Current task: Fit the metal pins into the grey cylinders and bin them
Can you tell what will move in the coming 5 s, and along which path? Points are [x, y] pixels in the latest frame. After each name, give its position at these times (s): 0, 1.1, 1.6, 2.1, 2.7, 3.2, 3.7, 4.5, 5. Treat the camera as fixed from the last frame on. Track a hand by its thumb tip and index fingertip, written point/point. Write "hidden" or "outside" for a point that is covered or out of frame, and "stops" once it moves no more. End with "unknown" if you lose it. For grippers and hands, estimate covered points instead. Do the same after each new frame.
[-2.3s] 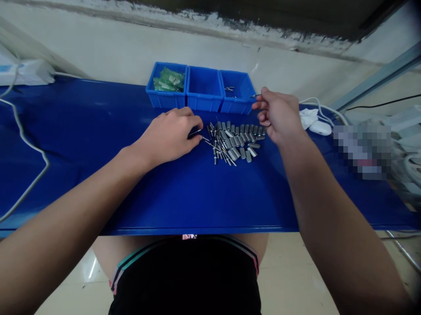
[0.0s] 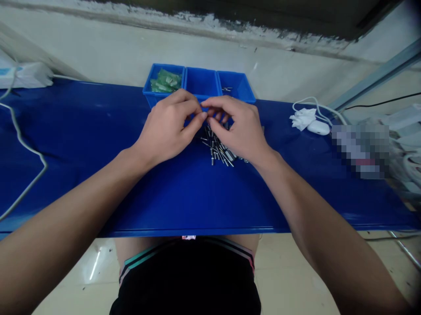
metal pin: [205, 111] [242, 97] hidden hidden hidden hidden hidden hidden hidden
metal pin: hidden [199, 137] [199, 137] [200, 131] [203, 124] [204, 112] [257, 80] [239, 97] hidden
left hand: [202, 113]/[202, 118] [183, 127]/[187, 127] [187, 126]/[191, 121] [187, 131]/[192, 126] [196, 124]/[196, 129] [203, 115]/[199, 127] [212, 151]/[214, 144] [199, 145]/[209, 144] [191, 150]/[197, 145]
right hand: [205, 119]/[198, 107] [249, 88]/[250, 101] [223, 108]/[226, 113] [205, 142]/[197, 144] [211, 126]/[197, 126] [208, 119]/[199, 110] [263, 73]/[262, 91] [243, 88]/[245, 102] [243, 90]/[245, 103]

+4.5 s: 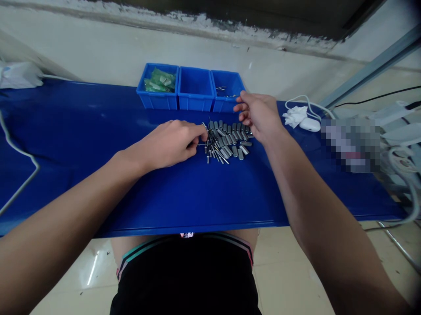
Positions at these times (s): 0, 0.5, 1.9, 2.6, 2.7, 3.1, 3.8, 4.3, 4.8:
metal pin: [201, 145] [197, 143] [197, 126] [202, 108] [202, 108] [203, 108] [232, 95] hidden hidden
left hand: [194, 144]/[204, 142] [186, 148]/[192, 143] [189, 132]/[195, 122] [194, 111]/[192, 114] [193, 110]/[192, 113] [191, 114]/[192, 117] [214, 160]/[220, 149] [208, 152]/[211, 148] [202, 147]/[202, 148]
right hand: [237, 87]/[239, 101] [236, 89]/[238, 102] [198, 118]/[200, 124] [204, 104]/[206, 109] [203, 104]/[206, 107] [205, 103]/[210, 104] [237, 81]/[237, 102] [222, 96]/[224, 108] [210, 136]/[204, 134]

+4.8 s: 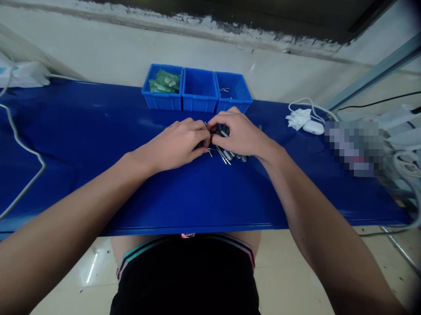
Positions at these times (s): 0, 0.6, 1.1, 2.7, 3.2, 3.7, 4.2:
metal pin: hidden [206, 127] [212, 106] hidden hidden hidden hidden
left hand: [206, 148]/[205, 149] [201, 125]/[200, 125] [201, 114]/[197, 119] [196, 134]/[206, 129] [192, 132]/[200, 134] [185, 133]/[194, 128] [190, 123]/[195, 121]
right hand: [213, 138]/[207, 136] [207, 129]/[207, 135] [217, 99]/[215, 111] unknown

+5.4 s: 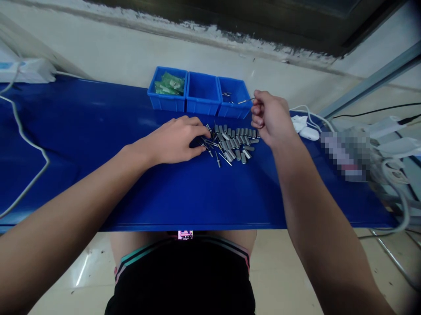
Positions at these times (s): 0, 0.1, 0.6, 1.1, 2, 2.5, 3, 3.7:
metal pin: [245, 101] [241, 100] [235, 103] hidden hidden hidden hidden hidden
metal pin: hidden hidden hidden hidden hidden [222, 113] [252, 97] [237, 108]
left hand: [205, 147]/[209, 139] [203, 145]/[208, 140] [197, 138]/[198, 132] [182, 135]/[187, 127] [183, 144]/[186, 141] [191, 141]/[188, 139] [207, 146]/[190, 148] [189, 147]/[186, 148]
right hand: [251, 86]/[254, 104] [248, 88]/[250, 104] [242, 97]/[241, 108] [231, 102]/[238, 117] [210, 152]/[210, 152] [219, 116]/[216, 109] [258, 77]/[257, 101] [244, 97]/[244, 109]

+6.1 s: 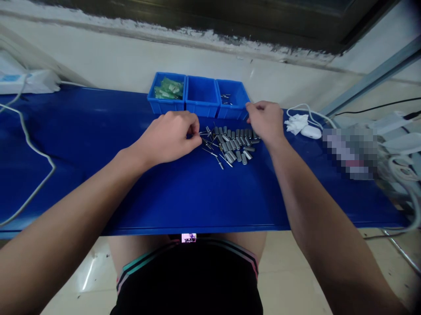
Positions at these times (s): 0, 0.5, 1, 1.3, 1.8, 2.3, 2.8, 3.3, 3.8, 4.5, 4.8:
metal pin: [204, 133] [204, 120] [205, 117] [218, 96] [232, 104] [231, 105] hidden hidden hidden hidden hidden
metal pin: hidden hidden hidden hidden hidden hidden hidden hidden [200, 148] [203, 130] [203, 126]
left hand: [194, 137]/[194, 137] [195, 124]/[196, 124] [198, 119]/[197, 121] [204, 119]/[200, 111] [209, 154]/[211, 146] [207, 155]/[210, 152] [197, 148]/[198, 153] [190, 149]/[188, 149] [192, 148]/[196, 145] [198, 130]/[198, 133] [203, 126]/[201, 128]

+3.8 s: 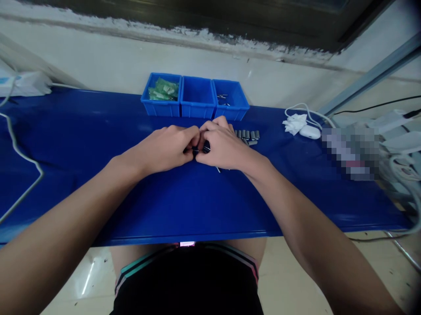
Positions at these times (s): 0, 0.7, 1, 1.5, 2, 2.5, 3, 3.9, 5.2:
metal pin: [196, 151] [198, 132] [198, 127] [197, 117] [199, 116] [189, 114] [187, 114] [189, 114] [191, 117]
left hand: [187, 151]/[192, 147] [193, 131]/[193, 134] [198, 128]/[196, 130] [215, 146]/[211, 98] [214, 149]/[211, 102] [214, 139]/[207, 92] [212, 137]/[202, 85] [210, 138]/[201, 87] [210, 137]/[193, 82]
right hand: [199, 154]/[203, 155] [202, 136]/[201, 137] [202, 129]/[196, 131] [202, 123]/[195, 122] [204, 120]/[198, 120] [191, 121]/[188, 112] [187, 121]/[186, 108] [189, 123]/[185, 113] [189, 124]/[185, 113]

